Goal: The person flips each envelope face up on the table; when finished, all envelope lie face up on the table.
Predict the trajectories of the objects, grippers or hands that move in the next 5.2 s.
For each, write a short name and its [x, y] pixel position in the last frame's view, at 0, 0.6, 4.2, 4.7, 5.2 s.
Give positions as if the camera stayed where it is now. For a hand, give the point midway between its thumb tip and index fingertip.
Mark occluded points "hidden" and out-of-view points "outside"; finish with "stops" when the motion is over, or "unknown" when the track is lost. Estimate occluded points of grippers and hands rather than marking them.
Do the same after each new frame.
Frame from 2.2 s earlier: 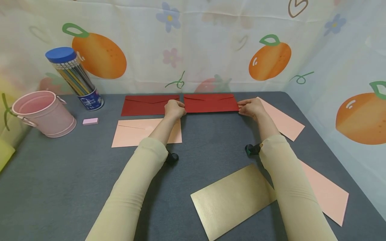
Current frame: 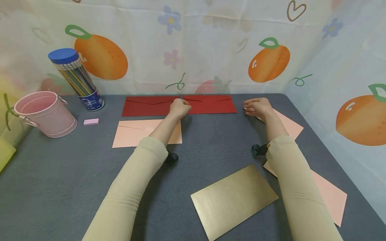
left hand: [186, 106] [202, 108] [245, 107] stops
right hand: [241, 104] [254, 104] [297, 127] unknown

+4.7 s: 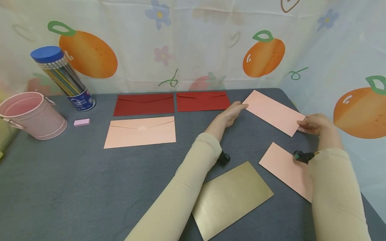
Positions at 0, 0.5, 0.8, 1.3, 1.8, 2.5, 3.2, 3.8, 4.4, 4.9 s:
pink envelope: [273, 112] [274, 111] [269, 110] [259, 107] [247, 107] [232, 101] [223, 104] [216, 106] stops
left hand: [239, 103] [237, 102] [237, 104] [229, 100] [217, 100] [200, 95] [190, 104] [182, 108] [177, 109] [178, 110]

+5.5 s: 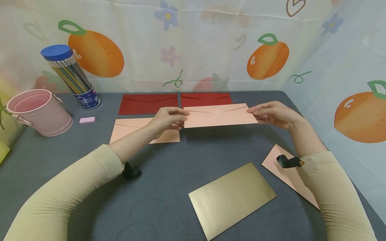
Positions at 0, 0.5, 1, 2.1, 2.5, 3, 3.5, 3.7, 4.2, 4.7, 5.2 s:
pink envelope: [218, 116] [217, 120] [214, 124] stops
left hand: [185, 116] [184, 118] [182, 121] [184, 131] [182, 132] [182, 132] [189, 124] [195, 129] [204, 151] [207, 170] [205, 183]
right hand: [247, 113] [245, 113] [239, 117] [238, 121] [238, 121] [237, 121] [237, 121] [237, 121] [233, 129] [228, 147] [228, 169]

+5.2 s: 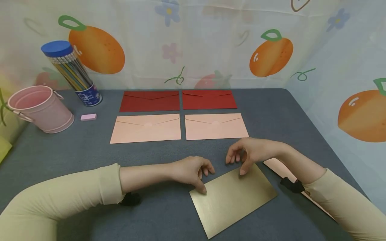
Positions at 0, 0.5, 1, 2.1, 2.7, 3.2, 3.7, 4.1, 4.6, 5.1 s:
gold envelope: [232, 197] [232, 197] [233, 197] [230, 185] [219, 157] [209, 140] [209, 124] [208, 140] [207, 144] [197, 145]
left hand: [207, 181] [208, 185] [206, 187] [207, 171] [195, 148] [183, 132] [173, 138] [175, 140] [177, 145] [167, 140]
right hand: [229, 168] [228, 174] [231, 178] [233, 164] [242, 140] [246, 132] [245, 123] [240, 122] [239, 123] [228, 126]

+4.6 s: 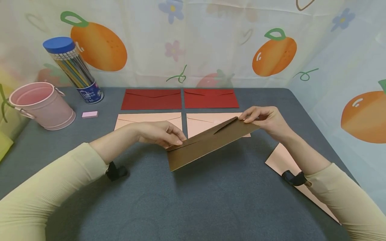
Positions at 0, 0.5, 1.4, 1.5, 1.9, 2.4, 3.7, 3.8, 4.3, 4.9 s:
gold envelope: [209, 143] [199, 144] [158, 163] [154, 165] [145, 165] stops
left hand: [179, 144] [169, 139] [131, 148] [126, 149] [114, 150] [114, 147] [114, 146] [115, 145] [141, 135] [190, 131]
right hand: [242, 123] [231, 126] [187, 143] [184, 145] [179, 146] [177, 145] [177, 144] [178, 144] [198, 132] [235, 124]

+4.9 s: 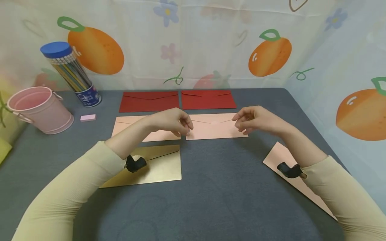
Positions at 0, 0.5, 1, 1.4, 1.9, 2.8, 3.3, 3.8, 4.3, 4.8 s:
pink envelope: [296, 176] [296, 176] [296, 176] [296, 176] [306, 182] [304, 174] [296, 161] [276, 144] [258, 129] [237, 112]
left hand: [187, 132] [225, 141] [256, 149] [267, 152] [266, 161] [262, 161] [259, 152] [248, 138] [226, 122] [206, 110]
right hand: [232, 124] [257, 130] [276, 137] [280, 143] [277, 146] [274, 144] [267, 134] [258, 123] [270, 112] [269, 114]

